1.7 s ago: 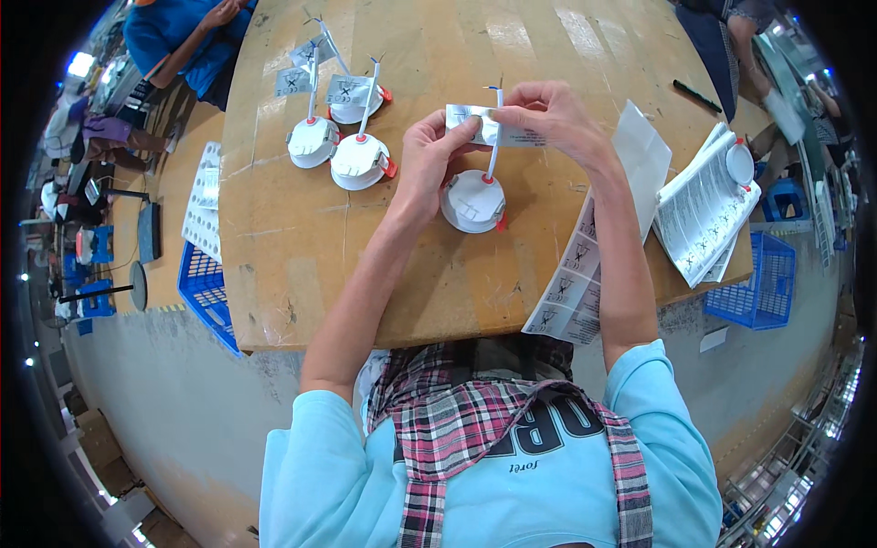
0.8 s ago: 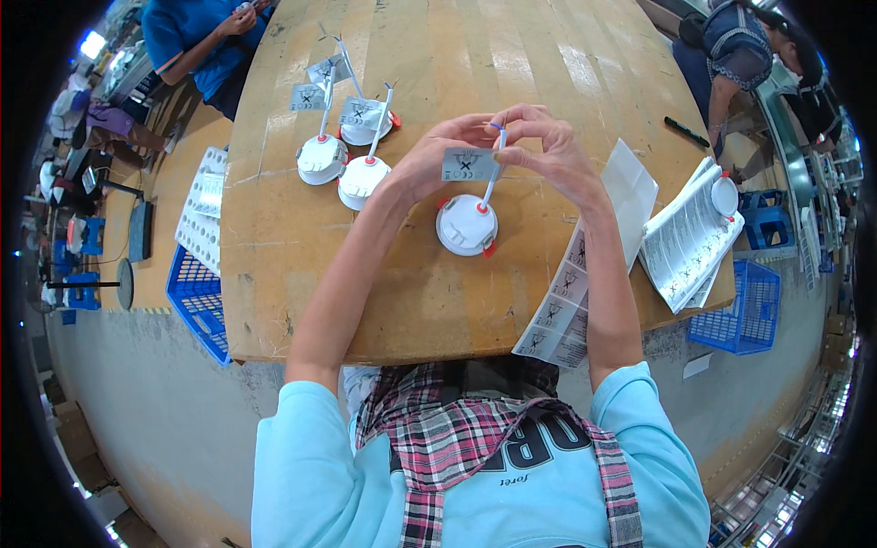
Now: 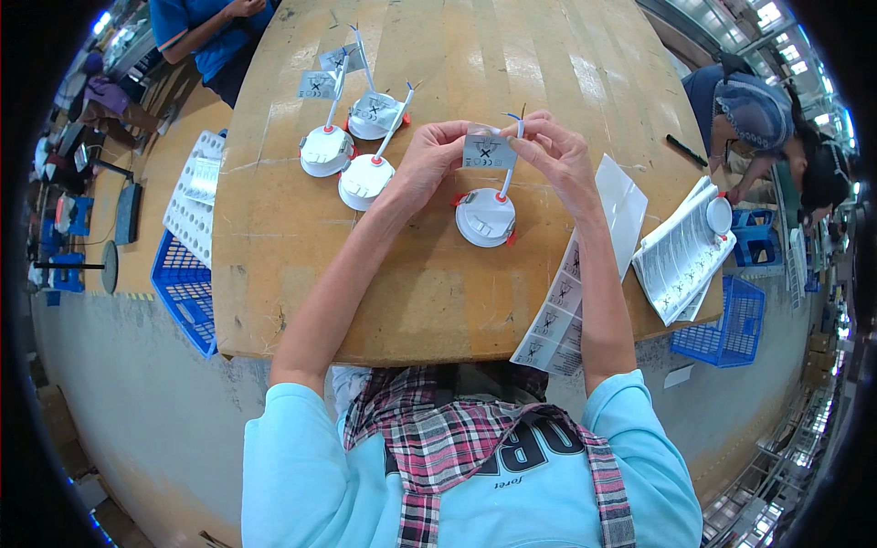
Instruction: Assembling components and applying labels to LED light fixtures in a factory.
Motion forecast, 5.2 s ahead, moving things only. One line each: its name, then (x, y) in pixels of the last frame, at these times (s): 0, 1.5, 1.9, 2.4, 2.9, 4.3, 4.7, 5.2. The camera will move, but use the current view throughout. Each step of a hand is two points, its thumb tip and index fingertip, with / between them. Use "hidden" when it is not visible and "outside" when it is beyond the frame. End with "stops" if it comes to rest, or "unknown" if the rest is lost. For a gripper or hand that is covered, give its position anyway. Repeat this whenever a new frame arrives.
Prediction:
white round LED downlight with cable: (485, 218) (485, 202) stops
silver printed cable label: (488, 149) (495, 132) (505, 138) (512, 137) (494, 132) (499, 131) (503, 132) (506, 134)
left hand: (481, 136)/(490, 136) (481, 124)/(485, 126) (495, 128)/(494, 129) (472, 122)/(472, 125) (477, 121)/(481, 124) (480, 121)/(485, 124) stops
right hand: (511, 147)/(506, 139) (525, 123)/(541, 125) (518, 129)/(521, 143) (568, 133)/(553, 160) (527, 121)/(509, 106) (520, 121)/(521, 120) (525, 123)/(522, 120) (529, 127)/(526, 121)

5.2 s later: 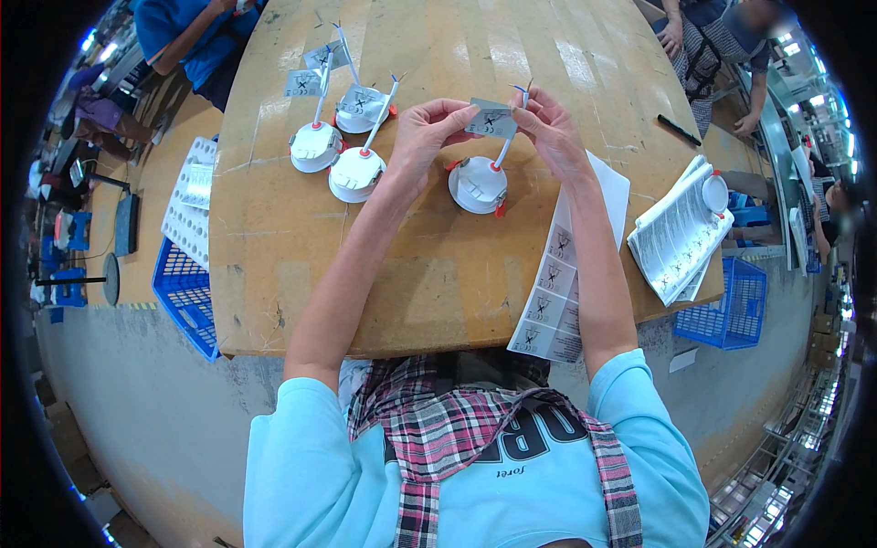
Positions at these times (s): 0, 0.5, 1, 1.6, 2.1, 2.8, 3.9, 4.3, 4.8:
silver printed cable label: (492, 119) (485, 110) (489, 112) (487, 118) (494, 110) (492, 120) (475, 115) stops
left hand: (469, 109)/(475, 114) (463, 102)/(470, 105) (481, 108)/(482, 109) (451, 103)/(453, 107) (457, 103)/(460, 105) (467, 111)/(469, 115) (457, 103)/(462, 106) (452, 104)/(459, 105) (450, 102)/(458, 102)
right hand: (514, 111)/(512, 106) (527, 89)/(518, 87) (497, 110)/(502, 128) (535, 115)/(529, 147) (521, 93)/(482, 81) (519, 105)/(472, 85) (495, 98)/(487, 99) stops

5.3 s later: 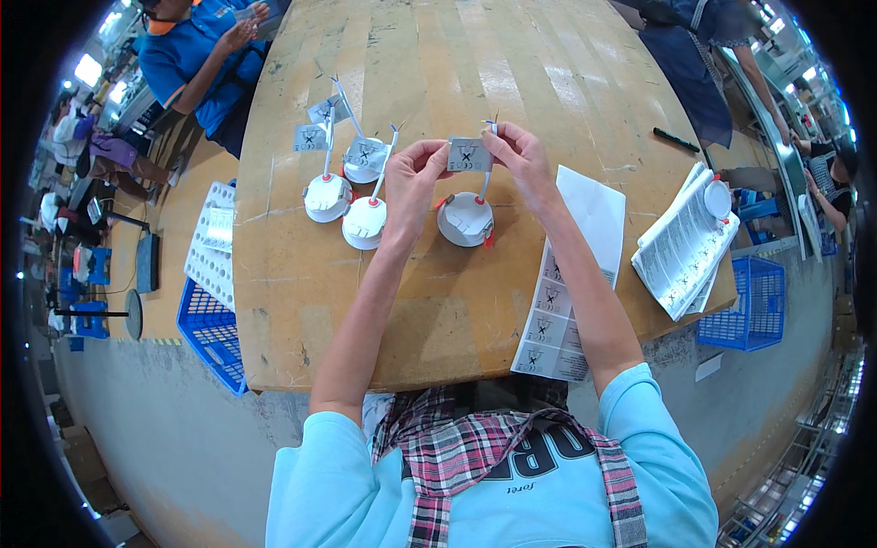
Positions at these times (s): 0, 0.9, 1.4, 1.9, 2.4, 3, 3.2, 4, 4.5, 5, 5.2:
white round LED downlight with cable: (465, 219) (455, 223) (462, 220) (459, 225) (469, 224) (481, 223) (480, 225) (480, 226) (489, 213) (463, 194) (462, 188)
silver printed cable label: (469, 155) (459, 158) (463, 155) (459, 161) (464, 162) (465, 161) (467, 162) (471, 159) (486, 146) (492, 136) (491, 134)
left hand: (448, 146)/(455, 146) (437, 144)/(442, 152) (436, 137)/(446, 145) (435, 144)/(443, 148) (438, 145)/(447, 153) (442, 146)/(448, 151) (443, 145)/(450, 152) (454, 157)/(461, 161) (488, 180)/(475, 162) (477, 189)/(469, 164) (484, 198)/(471, 166)
right hand: (487, 135)/(479, 138) (478, 137)/(472, 147) (481, 137)/(476, 144) (476, 138)/(470, 144) (482, 136)/(465, 136) (481, 135)/(475, 147) (478, 137)/(471, 152) (488, 140)/(487, 159) (505, 129)/(499, 153) (502, 136)/(502, 149) (499, 140)/(500, 152)

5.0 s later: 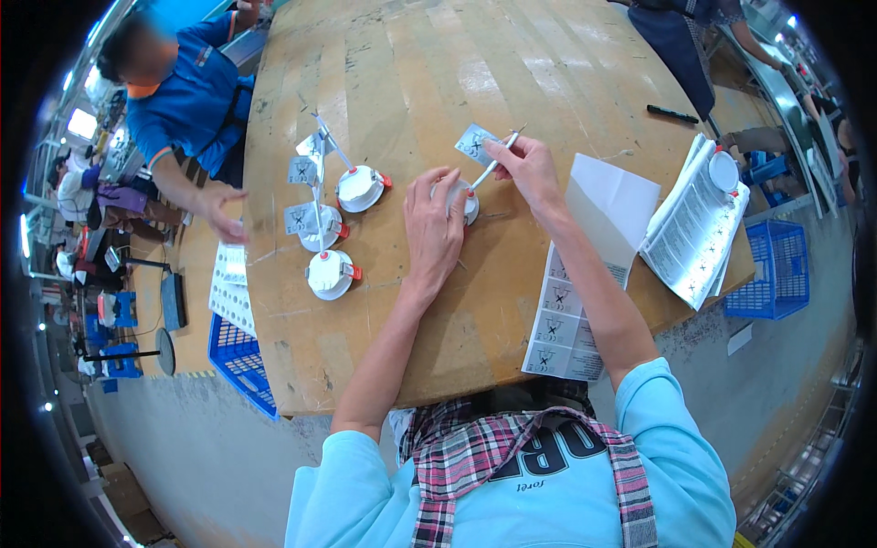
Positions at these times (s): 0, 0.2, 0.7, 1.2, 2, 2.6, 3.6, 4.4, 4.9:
white round LED downlight with cable: (459, 205) (457, 200) (446, 208) (451, 217) (356, 62) stops
silver printed cable label: (477, 144) (475, 143) (450, 137) (481, 150) (377, 27) stops
left hand: (470, 201)/(458, 176) (479, 208)/(461, 178) (411, 186)/(451, 170) (426, 193)/(468, 186) (443, 189)/(429, 160) (447, 194)/(434, 165) (449, 201)/(436, 173) (441, 200)/(432, 173) (441, 202)/(430, 176)
right hand: (487, 142)/(490, 155) (484, 147)/(488, 158) (535, 118)/(493, 143) (527, 118)/(485, 144) (514, 127)/(487, 150) (502, 139)/(487, 162) (492, 150)/(484, 169) stops

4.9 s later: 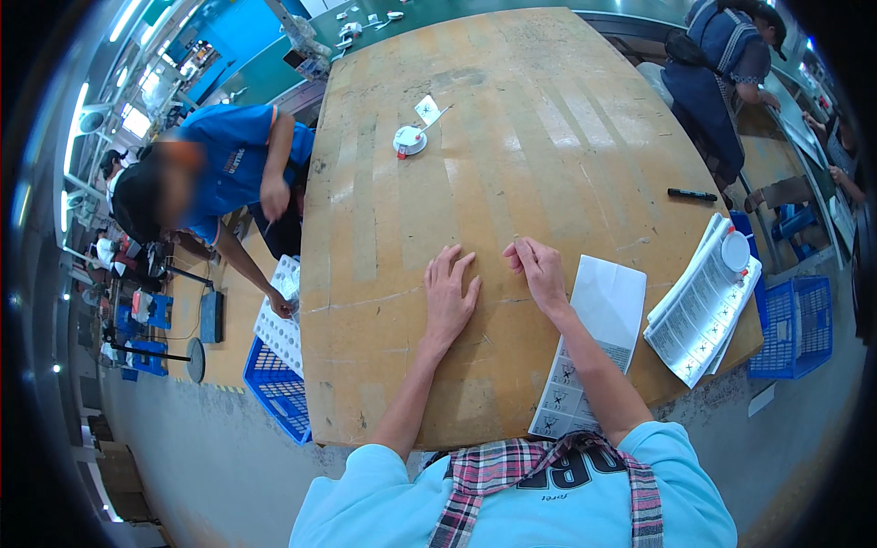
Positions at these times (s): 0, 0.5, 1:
white round LED downlight with cable: (408, 140) (408, 140) (417, 170)
silver printed cable label: (428, 110) (428, 110) (403, 134)
left hand: (477, 280)/(470, 256) (423, 166)/(408, 144) (432, 172)/(402, 163)

